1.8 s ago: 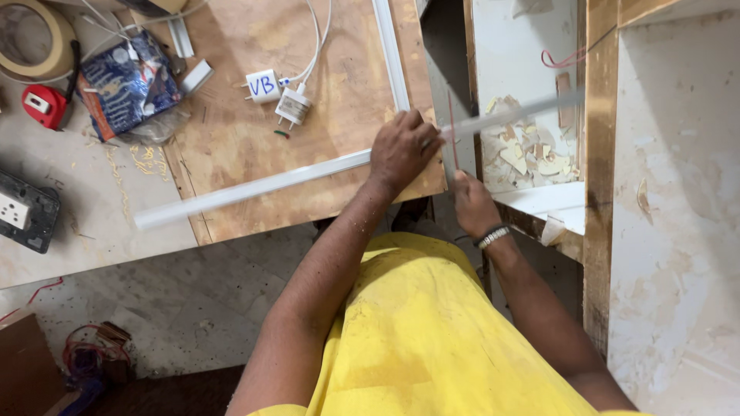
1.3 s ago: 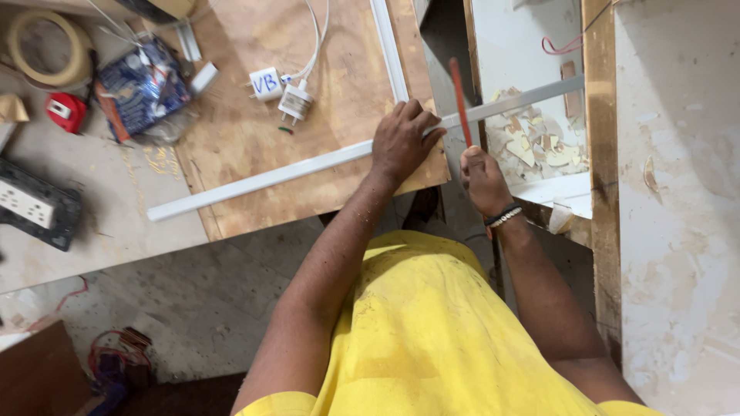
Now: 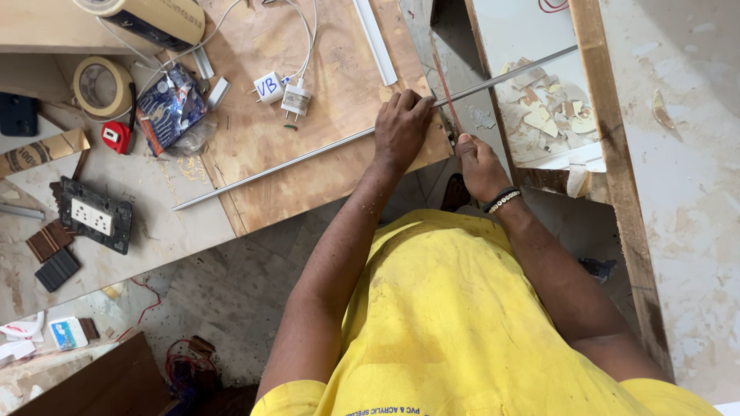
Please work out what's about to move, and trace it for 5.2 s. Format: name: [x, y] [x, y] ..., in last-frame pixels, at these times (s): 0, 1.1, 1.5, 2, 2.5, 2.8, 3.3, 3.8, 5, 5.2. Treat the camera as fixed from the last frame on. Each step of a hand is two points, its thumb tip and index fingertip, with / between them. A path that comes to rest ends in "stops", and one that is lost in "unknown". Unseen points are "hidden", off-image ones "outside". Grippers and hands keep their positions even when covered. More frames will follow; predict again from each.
red-orange hacksaw blade: [449, 102] [467, 95] [491, 113] [468, 113] [461, 101] [469, 107] [489, 103] [454, 96] [451, 108] [450, 109]
right hand: [464, 134]/[461, 155] [477, 131]/[474, 155] [503, 151]/[495, 174] [483, 145]/[477, 167] [475, 137]/[471, 164] [481, 139]/[473, 163] [485, 156]/[481, 137] [465, 138]/[461, 142] [463, 153]/[463, 155] [463, 154]/[462, 154]

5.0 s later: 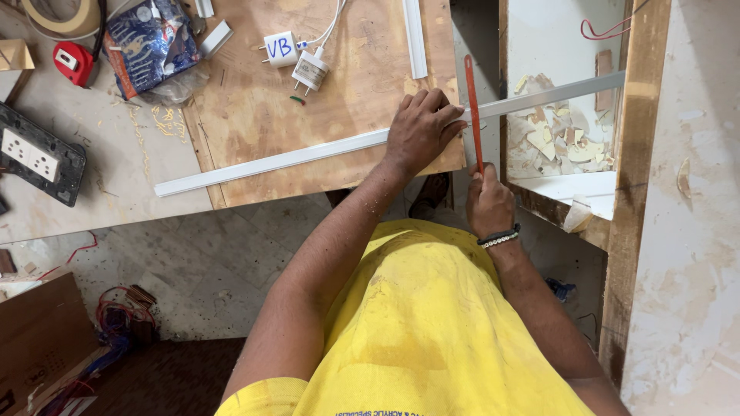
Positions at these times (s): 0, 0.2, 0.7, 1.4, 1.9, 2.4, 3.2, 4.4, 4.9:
red-orange hacksaw blade: [475, 121] [474, 121] [474, 123] [469, 126] [471, 136] [470, 135] [464, 108] [456, 125] [466, 141]
left hand: [465, 124]/[456, 111] [464, 125]/[456, 112] [463, 124]/[456, 115] [461, 126]/[450, 118] [460, 122]/[447, 116] [460, 118]/[448, 110] [458, 118]/[446, 108] stops
right hand: [477, 172]/[474, 172] [477, 173]/[474, 171] [475, 173]/[470, 175] [478, 175]/[466, 195] [481, 180]/[471, 203] [484, 180]/[471, 202] [479, 152]/[472, 180] [467, 177]/[460, 193] [477, 187]/[469, 213]

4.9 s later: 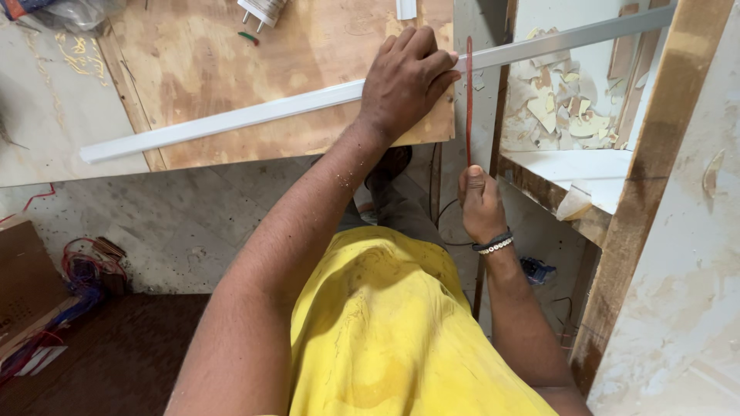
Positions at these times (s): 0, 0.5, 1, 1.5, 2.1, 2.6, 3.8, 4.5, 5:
red-orange hacksaw blade: [469, 110] [471, 96] [463, 107] [456, 68] [443, 87] [450, 101] [444, 97] [473, 120] [450, 49]
left hand: [461, 75]/[444, 65] [452, 67]/[437, 59] [451, 68]/[438, 59] [445, 68]/[438, 56] stops
right hand: [477, 168]/[464, 196] [492, 150]/[477, 178] [476, 160]/[467, 183] [468, 127]/[459, 150] [453, 122]/[444, 132] [462, 138]/[451, 151] [459, 150]/[449, 162] [488, 183]/[473, 201] [466, 98]/[455, 126]

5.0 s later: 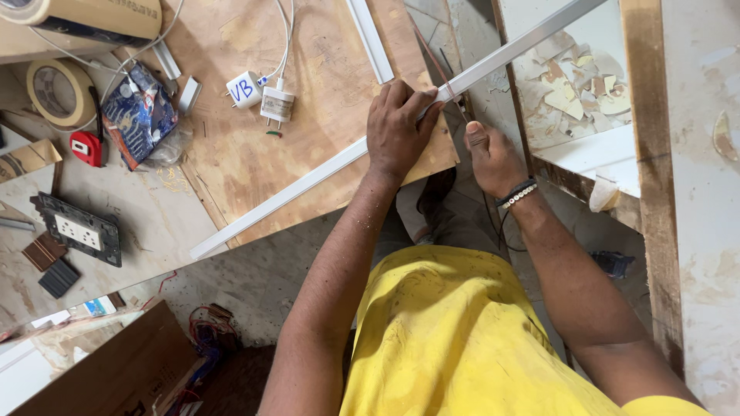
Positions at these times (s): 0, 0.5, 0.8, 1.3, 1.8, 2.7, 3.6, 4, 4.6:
red-orange hacksaw blade: [445, 83] [454, 100] [521, 236] [455, 81] [442, 68] [492, 125] [448, 68] [455, 79] [496, 135]
right hand: [470, 122]/[472, 146] [475, 144]/[480, 171] [521, 244]/[522, 264] [479, 125]/[478, 147] [469, 119]/[470, 138] [512, 178]/[509, 203] [471, 114]/[472, 141] [477, 142]/[473, 156] [512, 190]/[509, 212]

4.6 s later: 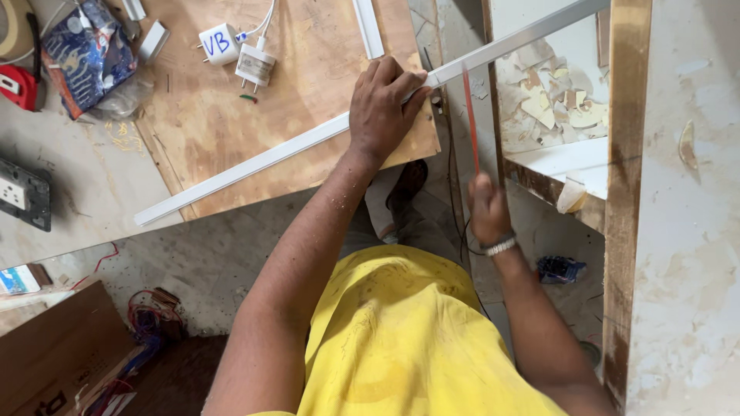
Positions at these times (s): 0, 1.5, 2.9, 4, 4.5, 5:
red-orange hacksaw blade: [473, 127] [439, 48] [485, 162] [437, 51] [434, 47] [443, 69]
right hand: [484, 182]/[478, 205] [453, 97]/[448, 128] [497, 212]/[493, 240] [453, 99]/[450, 134] [451, 96]/[450, 133] [451, 118]/[446, 133]

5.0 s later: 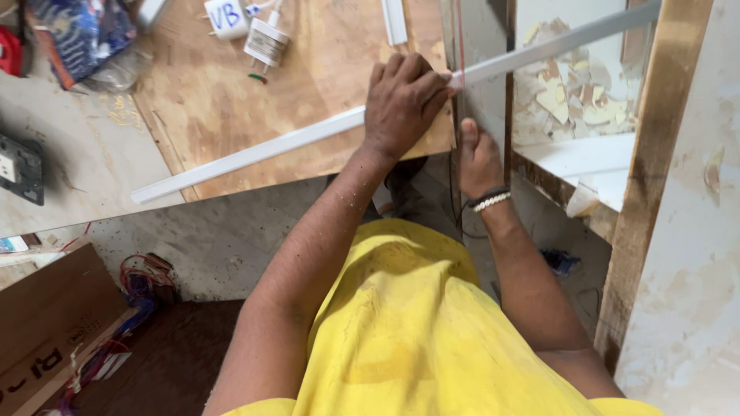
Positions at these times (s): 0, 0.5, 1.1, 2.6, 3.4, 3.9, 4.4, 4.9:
red-orange hacksaw blade: [461, 67] [489, 184] [469, 58] [469, 69] [500, 202] [465, 47] [466, 32] [460, 65]
right hand: [466, 119]/[458, 133] [499, 220]/[489, 239] [477, 108]/[468, 143] [471, 131]/[464, 153] [498, 236]/[495, 256] [473, 97]/[464, 128] [474, 98]/[463, 130] [467, 101]/[456, 100]

